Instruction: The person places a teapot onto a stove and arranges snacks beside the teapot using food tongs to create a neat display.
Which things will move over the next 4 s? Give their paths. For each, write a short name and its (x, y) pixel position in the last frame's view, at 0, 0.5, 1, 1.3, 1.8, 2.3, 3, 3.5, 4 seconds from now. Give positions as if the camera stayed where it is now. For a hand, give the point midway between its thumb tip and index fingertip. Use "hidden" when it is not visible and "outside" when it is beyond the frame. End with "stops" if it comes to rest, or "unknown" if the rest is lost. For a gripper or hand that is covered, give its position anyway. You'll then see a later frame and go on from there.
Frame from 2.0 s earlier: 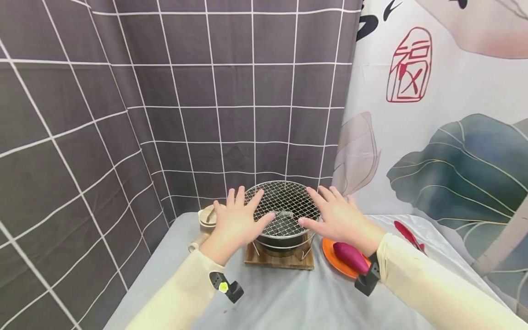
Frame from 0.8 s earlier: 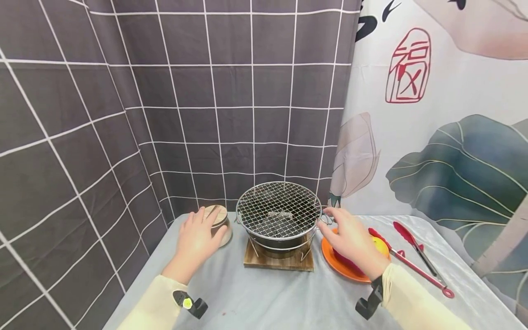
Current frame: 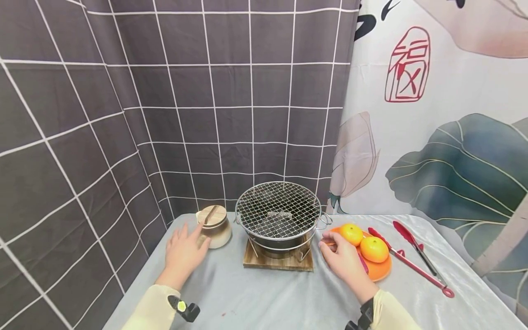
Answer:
right hand: (325, 241) (320, 256) (320, 262) (322, 262) (326, 262) (319, 263) stops

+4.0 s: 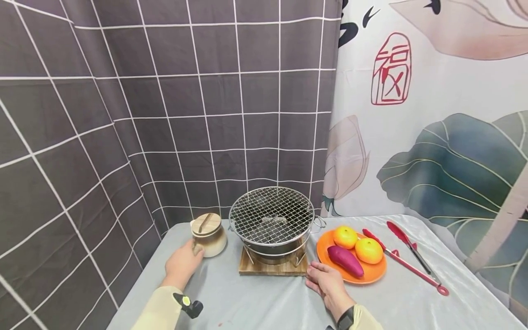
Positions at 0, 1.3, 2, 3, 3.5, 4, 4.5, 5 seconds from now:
cream and brown ceramic teapot: (209, 236) (209, 236) (206, 229) (209, 209) (208, 200) (210, 193) (217, 186) (230, 184)
left hand: (198, 248) (202, 249) (198, 242) (198, 222) (196, 213) (197, 205) (206, 198) (219, 195)

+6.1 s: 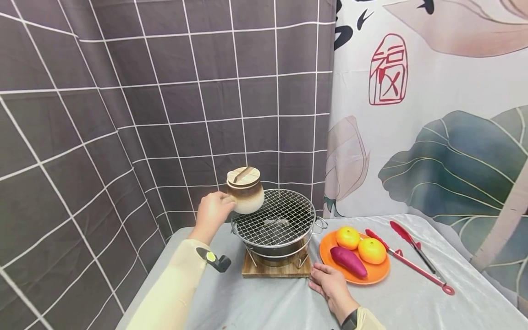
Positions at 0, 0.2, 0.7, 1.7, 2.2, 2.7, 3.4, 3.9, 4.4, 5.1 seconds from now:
left hand: (234, 200) (235, 201) (236, 203) (237, 202) (236, 201) (234, 202) (224, 210) (219, 217) (222, 241) (235, 263)

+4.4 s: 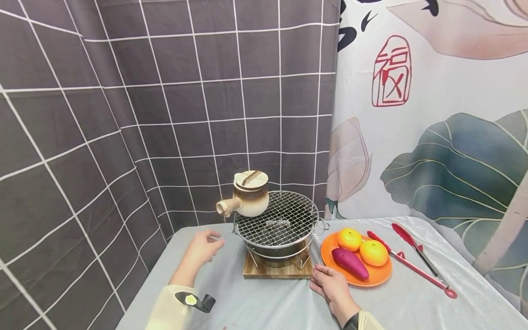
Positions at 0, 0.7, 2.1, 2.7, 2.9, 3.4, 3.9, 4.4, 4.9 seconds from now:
left hand: (224, 241) (236, 263) (247, 269) stops
right hand: (318, 271) (319, 270) (320, 270) (319, 269) (320, 269) (320, 267) (322, 261) (330, 254) (337, 251)

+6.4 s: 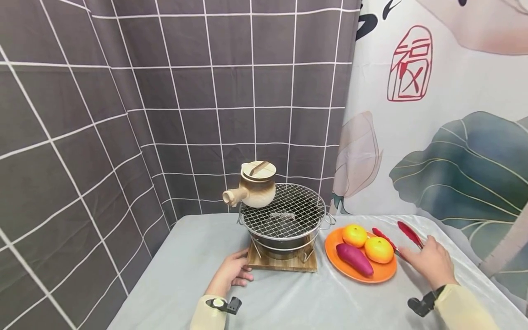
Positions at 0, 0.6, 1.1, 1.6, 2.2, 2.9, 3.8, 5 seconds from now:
red and steel food tongs: (404, 242) (404, 242) (410, 249) (409, 250) (413, 248) (422, 249) (425, 242) (420, 257)
right hand: (423, 245) (422, 259) (420, 258) (419, 257) (423, 259) (431, 256) (433, 247) (433, 262)

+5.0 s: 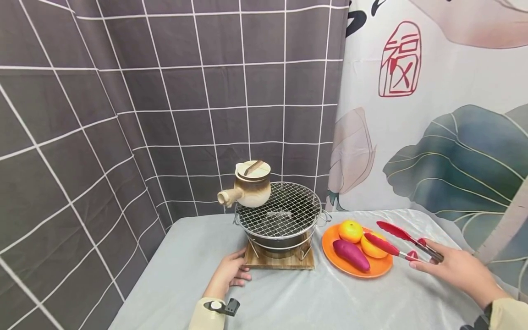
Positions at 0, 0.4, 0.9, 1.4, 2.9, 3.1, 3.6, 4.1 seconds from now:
red and steel food tongs: (415, 250) (414, 252) (412, 257) (411, 259) (409, 258) stops
right hand: (428, 255) (427, 256) (423, 260) (423, 263) (420, 257) (421, 261) stops

